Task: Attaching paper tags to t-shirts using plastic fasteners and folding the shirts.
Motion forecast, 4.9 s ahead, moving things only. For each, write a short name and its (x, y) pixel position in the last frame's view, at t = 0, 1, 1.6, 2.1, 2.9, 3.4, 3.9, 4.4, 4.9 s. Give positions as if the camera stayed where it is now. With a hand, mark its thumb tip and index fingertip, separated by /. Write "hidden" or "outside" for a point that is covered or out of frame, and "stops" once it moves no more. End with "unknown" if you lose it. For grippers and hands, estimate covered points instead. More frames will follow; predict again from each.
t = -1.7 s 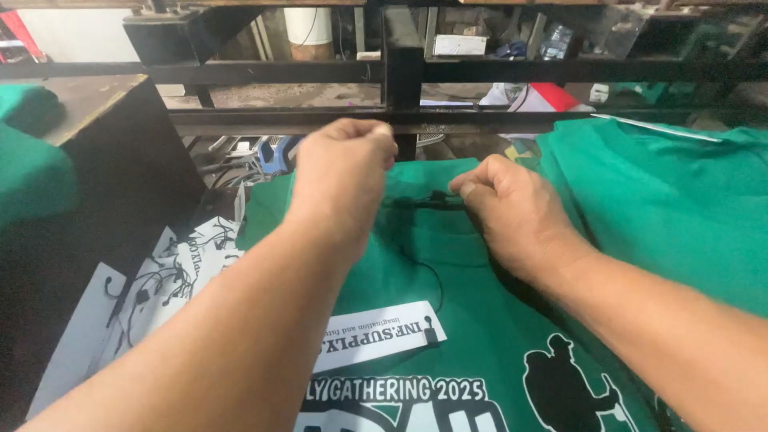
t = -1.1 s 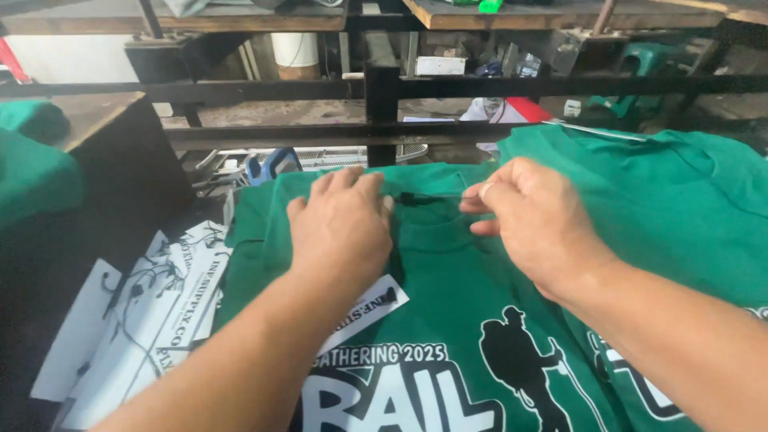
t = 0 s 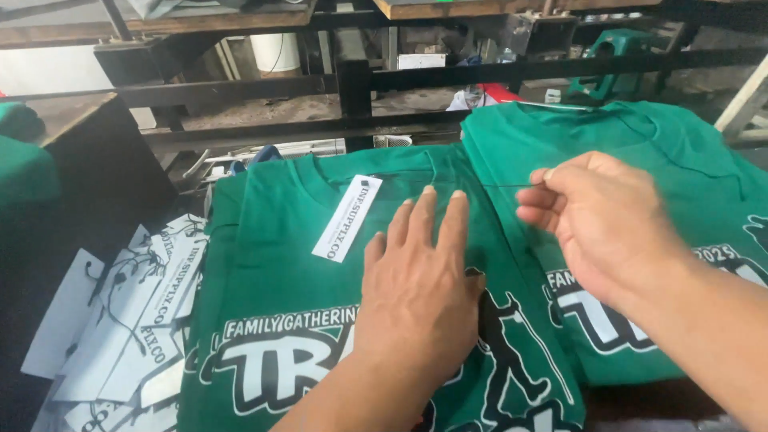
left hand: (475, 278)/(458, 199) (505, 402)/(510, 334) (489, 392)/(503, 338) (512, 412)/(499, 336) outside/(534, 309) (443, 333)/(426, 373) (485, 394)/(479, 315) (482, 373)/(490, 304) (479, 359)/(491, 301)
right hand: (547, 175)/(549, 178) (538, 254)/(533, 267) (524, 269)/(511, 280) (528, 338)/(547, 335) (560, 327)/(531, 279) (540, 244)/(507, 261) (461, 193)/(443, 167) (459, 178)/(434, 138) (466, 187)/(445, 140)

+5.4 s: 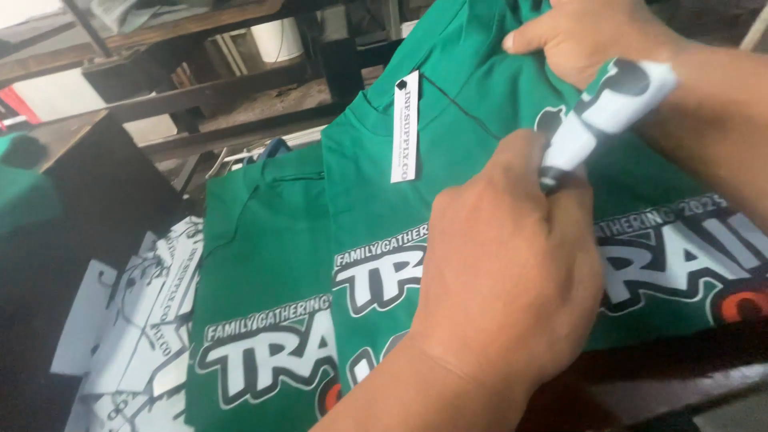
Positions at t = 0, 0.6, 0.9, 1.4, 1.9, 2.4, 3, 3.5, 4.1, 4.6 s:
green printed t-shirt: (462, 216) (605, 184) (586, 194) (576, 199) (602, 182) (589, 163) stops
white paper tag with black string: (406, 127) (572, 75) (567, 82) (553, 87) (569, 75) stops
left hand: (565, 178)/(557, 187) outside outside outside outside outside/(669, 127) (329, 238)/(293, 204) (297, 253)/(268, 230) (171, 270)/(167, 264) (205, 255)/(190, 261)
right hand: (513, 45)/(533, 52) (700, 58)/(676, 17) (700, 51)/(676, 7) (683, 80)/(675, 40) (718, 88)/(696, 48) (665, 77)/(652, 42) (378, 219)/(377, 176) (342, 231)/(339, 194) (340, 236)/(336, 199) (341, 237)/(335, 201)

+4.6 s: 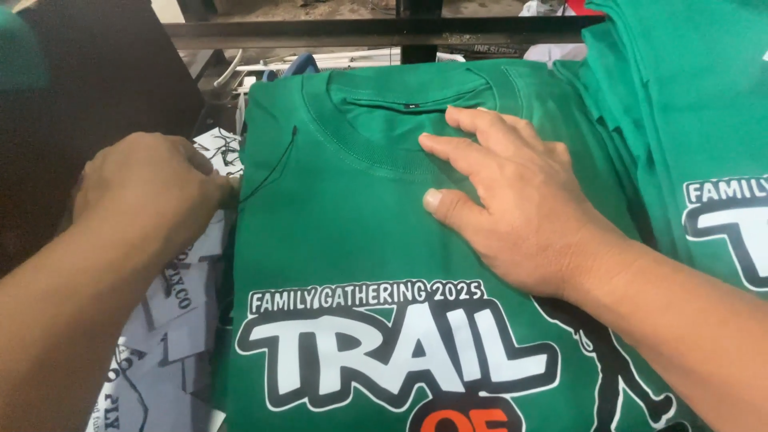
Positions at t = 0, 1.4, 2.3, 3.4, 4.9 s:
white paper tag with black string: (198, 228) (153, 143) (254, 168) (323, 192) (318, 239)
left hand: (236, 181)/(214, 184) (167, 84)/(148, 65) (250, 86)/(247, 97) (318, 122)/(307, 92) (385, 81)/(406, 55)
right hand: (434, 195)/(425, 143) (435, 191)/(426, 141) (435, 191)/(425, 138) (493, 146)/(471, 136) (494, 159)/(479, 150)

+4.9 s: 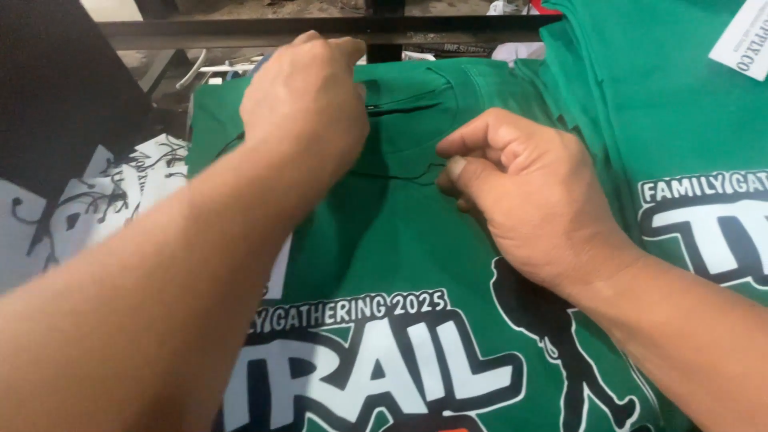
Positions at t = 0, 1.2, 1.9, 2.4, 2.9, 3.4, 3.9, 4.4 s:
white paper tag with black string: (275, 258) hidden (259, 224) stops
left hand: (341, 85)/(364, 58) (328, 159)/(314, 180) (416, 176)/(425, 188) (406, 164)/(400, 175) (390, 165)/(386, 179) (436, 191)/(438, 183) (429, 178)/(424, 198) (421, 175)/(419, 193)
right hand: (456, 167)/(440, 158) (458, 166)/(449, 172) (466, 162)/(455, 152) (459, 155)/(463, 174) (462, 159)/(459, 180) (448, 157)/(464, 194) (448, 165)/(454, 199) (445, 180)/(448, 185)

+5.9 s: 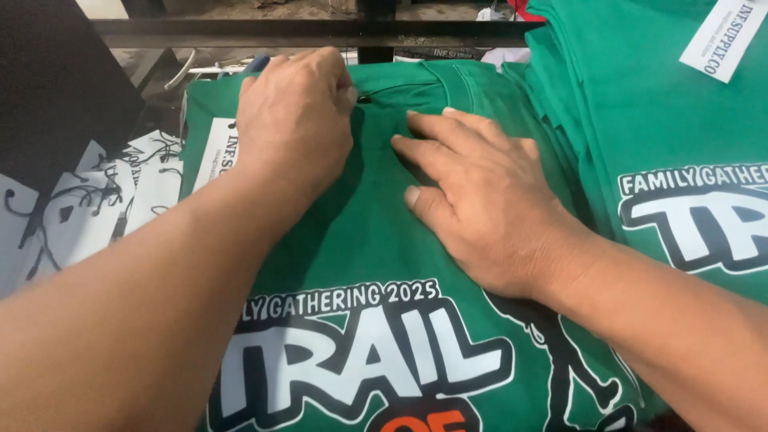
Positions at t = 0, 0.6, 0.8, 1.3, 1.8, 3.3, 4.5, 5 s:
white paper tag with black string: (217, 162) (216, 179) stops
right hand: (411, 189)/(397, 140) (374, 123)/(373, 108) (374, 118)/(371, 103) (373, 119)/(370, 103) (377, 99)/(371, 85) (377, 96)/(380, 102) (379, 89)/(386, 97) (378, 90)/(385, 95)

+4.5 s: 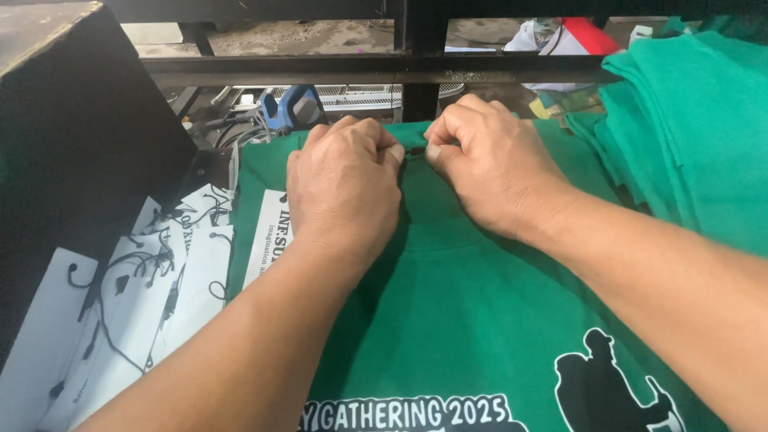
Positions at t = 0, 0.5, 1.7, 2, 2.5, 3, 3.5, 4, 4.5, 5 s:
white paper tag with black string: (269, 240) (268, 240) (270, 237) (270, 239) (270, 239) (270, 238) (277, 229) (272, 219) stops
left hand: (395, 149)/(392, 164) (394, 148)/(394, 162) (392, 147)/(392, 160) (396, 144)/(396, 157) (402, 152)/(400, 168) (389, 148)/(393, 163) (375, 167)/(395, 170) (389, 146)/(397, 162) (401, 147)/(401, 166) (393, 148)/(394, 167)

